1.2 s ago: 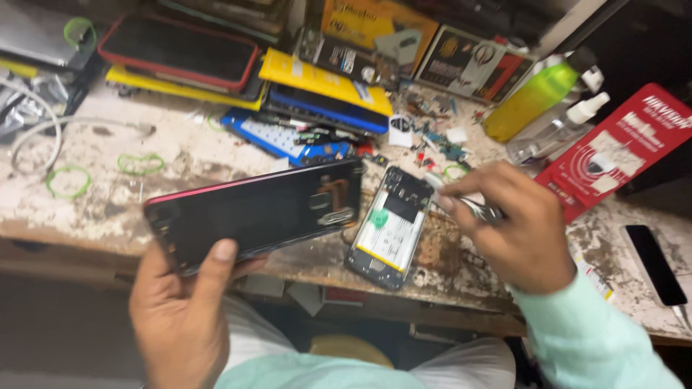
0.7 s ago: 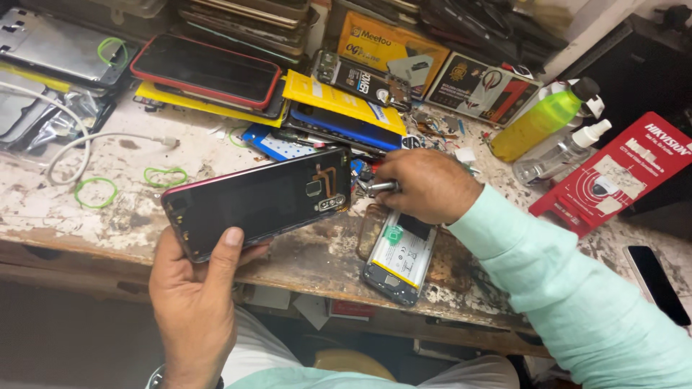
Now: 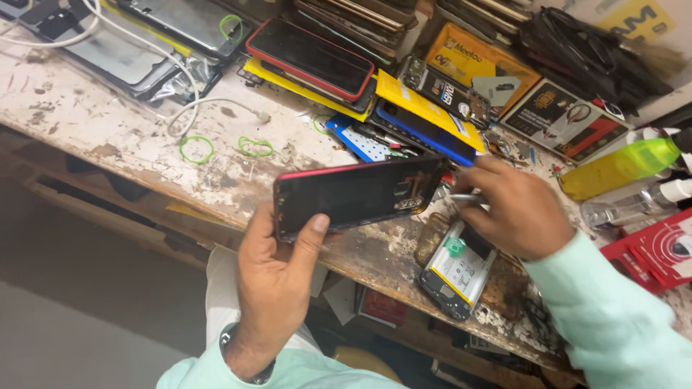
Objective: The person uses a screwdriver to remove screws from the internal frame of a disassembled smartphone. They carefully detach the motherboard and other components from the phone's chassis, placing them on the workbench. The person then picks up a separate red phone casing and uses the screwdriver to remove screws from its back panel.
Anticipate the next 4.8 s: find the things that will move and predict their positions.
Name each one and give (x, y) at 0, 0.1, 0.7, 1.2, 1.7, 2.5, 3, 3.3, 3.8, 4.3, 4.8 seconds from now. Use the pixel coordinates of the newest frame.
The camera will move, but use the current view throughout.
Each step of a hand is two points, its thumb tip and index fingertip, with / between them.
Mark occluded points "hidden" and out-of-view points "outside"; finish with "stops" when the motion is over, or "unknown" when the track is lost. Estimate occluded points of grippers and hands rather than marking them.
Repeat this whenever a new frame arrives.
red phone back casing with black interior: (360, 196) (364, 199) (415, 241) (414, 243) (410, 242) (417, 248) (427, 250) (433, 252) (429, 243) (534, 276) (536, 255)
small metal screwdriver: (469, 198) (496, 210) (472, 327) (442, 308) (436, 307) (440, 320) (453, 325) (456, 317) (510, 347) (613, 368) (650, 357)
left hand: (321, 222)/(318, 209) (326, 227)/(322, 220) (371, 272)/(361, 258) (378, 269)/(368, 258) (379, 264)/(367, 264) (387, 270)/(378, 269) (391, 273)/(383, 270) (394, 273)/(384, 268) (387, 265)/(383, 251) (477, 278)/(479, 248) (475, 251)/(476, 222)
right hand: (460, 209)/(459, 195) (474, 214)/(477, 199) (449, 279)/(450, 266) (435, 288)/(426, 260) (435, 290)/(425, 266) (441, 299)/(426, 272) (435, 291)/(433, 276) (433, 294)/(435, 279) (474, 313)/(489, 303) (549, 349)/(610, 293) (571, 345)/(652, 261)

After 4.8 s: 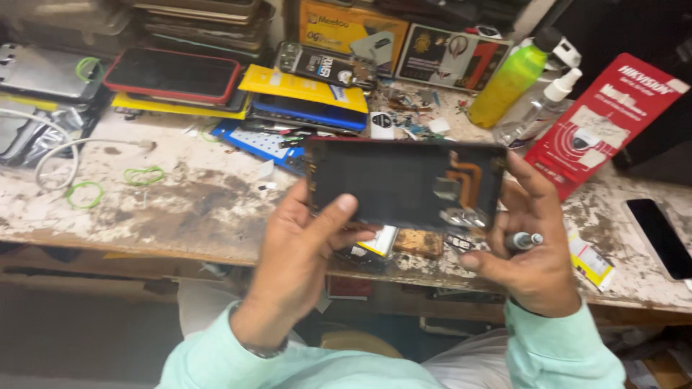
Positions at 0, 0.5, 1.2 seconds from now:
red phone back casing with black interior: (404, 185) (241, 172) (262, 182)
small metal screwdriver: (522, 241) (552, 220) (529, 241)
left hand: (344, 200)/(344, 173) (210, 191)/(180, 147) (229, 193)/(201, 137)
right hand: (460, 255)/(507, 156) (547, 232)/(542, 214) (517, 239)/(524, 232)

